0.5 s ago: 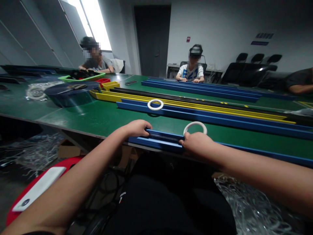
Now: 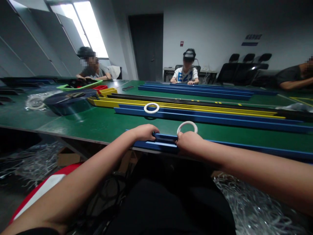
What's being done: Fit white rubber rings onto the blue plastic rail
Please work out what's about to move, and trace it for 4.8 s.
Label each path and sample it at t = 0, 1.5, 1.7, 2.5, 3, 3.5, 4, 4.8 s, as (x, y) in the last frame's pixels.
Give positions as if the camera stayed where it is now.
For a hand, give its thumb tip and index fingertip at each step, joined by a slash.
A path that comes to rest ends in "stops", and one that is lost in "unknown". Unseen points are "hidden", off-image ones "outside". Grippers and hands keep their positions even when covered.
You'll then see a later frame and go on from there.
white ring-shaped tape roll: (187, 129) (202, 132) (201, 132) (211, 133) (217, 134) (213, 133) (211, 132) (202, 133)
long blue plastic rail: (210, 149) (208, 150) (209, 150) (211, 150) (211, 151) (210, 151) (209, 150) (185, 145)
left hand: (153, 138)/(158, 137) (159, 140)/(163, 136) (161, 140)/(166, 137) (172, 141)/(175, 138) (171, 141)/(175, 138) (172, 141)/(176, 137) (183, 143)/(185, 141) (154, 138)/(154, 137)
right hand: (181, 152)/(180, 144) (194, 150)/(189, 145) (194, 149)/(189, 146) unknown

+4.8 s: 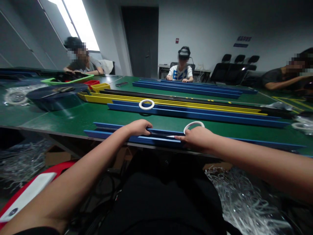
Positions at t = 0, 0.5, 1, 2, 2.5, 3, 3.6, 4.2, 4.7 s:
white ring-shaped tape roll: (194, 128) (192, 127) (190, 126) (200, 130) (201, 129) (200, 128) (200, 128) (214, 132) (213, 130)
left hand: (148, 133)/(149, 133) (149, 133)/(149, 133) (150, 134)/(154, 131) (162, 136)/(165, 133) (162, 136)/(164, 133) (163, 136)/(165, 133) (174, 137)/(175, 135) stops
right hand: (185, 144)/(176, 136) (182, 147)/(178, 138) (183, 147)/(180, 139) (190, 146)/(184, 136) (190, 148)/(187, 141) (190, 148)/(186, 140) (190, 149)/(186, 139) (203, 148)/(195, 139) (201, 150)/(195, 140)

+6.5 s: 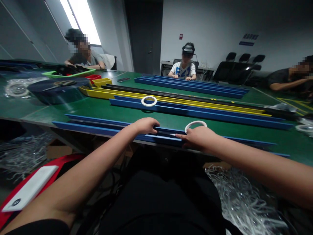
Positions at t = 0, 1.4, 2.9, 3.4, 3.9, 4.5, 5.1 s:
white ring-shaped tape roll: (196, 127) (194, 126) (204, 128) (210, 131) (217, 130) stops
left hand: (156, 132)/(159, 128) (169, 134)/(172, 131) (177, 136)/(179, 134) (179, 136)/(181, 134) (179, 136)/(181, 133) (179, 136)/(181, 133) (188, 137)/(190, 136)
right hand: (184, 146)/(177, 135) (185, 147)/(181, 136) (193, 147)/(192, 140) (199, 147)/(192, 136) (205, 149)/(199, 137) stops

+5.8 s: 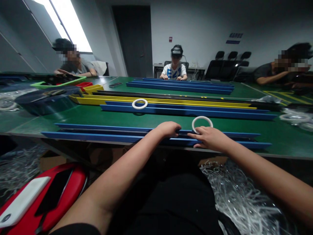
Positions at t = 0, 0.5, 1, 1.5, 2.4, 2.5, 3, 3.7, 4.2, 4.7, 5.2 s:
white ring-shaped tape roll: (202, 125) (191, 122) (170, 124) (171, 124) (177, 125) (177, 124) (177, 124) (185, 125) stops
long blue plastic rail: (148, 136) (148, 135) (129, 136) (131, 137) (128, 137) (128, 137) (127, 137) (123, 137) stops
left hand: (177, 135)/(178, 133) (164, 133)/(164, 132) (145, 133)/(144, 133) (145, 134)/(146, 133) (145, 134)/(148, 131) (145, 134)/(148, 131) (146, 135)/(151, 131) (156, 135)/(159, 132) (156, 135)/(159, 131) (157, 135)/(159, 132) (166, 135)/(167, 134)
right hand: (195, 146)/(188, 135) (183, 143)/(176, 133) (161, 143)/(156, 133) (163, 142)/(157, 133) (169, 144)/(165, 135) (170, 143)/(166, 135) (169, 144)/(167, 136) (180, 142)/(172, 134) (177, 145)/(174, 135) stops

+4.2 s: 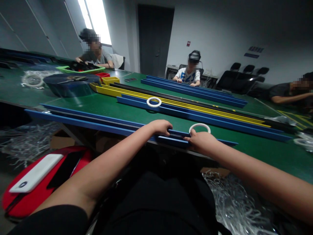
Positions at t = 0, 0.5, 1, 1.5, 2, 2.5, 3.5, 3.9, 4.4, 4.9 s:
white ring-shaped tape roll: (200, 130) (200, 130) (200, 131) (210, 132) (211, 133) (211, 132) (211, 135) (210, 135) (213, 133) (214, 134)
left hand: (168, 135)/(171, 132) (170, 136)/(171, 133) (178, 137)/(178, 135) (178, 137)/(179, 134) (178, 137)/(178, 135) (178, 137)/(179, 135) (183, 139)/(185, 136) (185, 139)/(185, 136) stops
right hand: (189, 148)/(186, 138) (189, 149)/(186, 139) (189, 149)/(186, 139) (200, 147)/(194, 138) (202, 150)/(195, 139) (199, 149)/(195, 140) (198, 150)/(194, 141) (198, 149)/(194, 139) (204, 149)/(199, 141) (201, 149)/(198, 141)

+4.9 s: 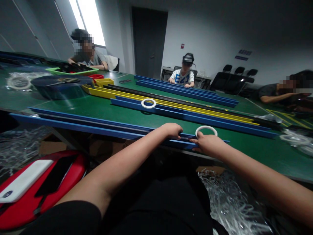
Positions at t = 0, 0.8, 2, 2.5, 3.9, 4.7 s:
white ring-shaped tape roll: (206, 133) (207, 133) (205, 131) (210, 133) (209, 133) (216, 134)
left hand: (180, 138)/(179, 136) (180, 139)/(180, 136) (186, 140)/(185, 137) (186, 140)/(185, 137) (196, 142)/(196, 138) (192, 140)/(194, 138)
right hand: (194, 148)/(191, 140) (195, 148)/(192, 139) (196, 148)/(191, 139) (202, 150)/(196, 141) (200, 149)/(197, 142) (203, 141)/(206, 142)

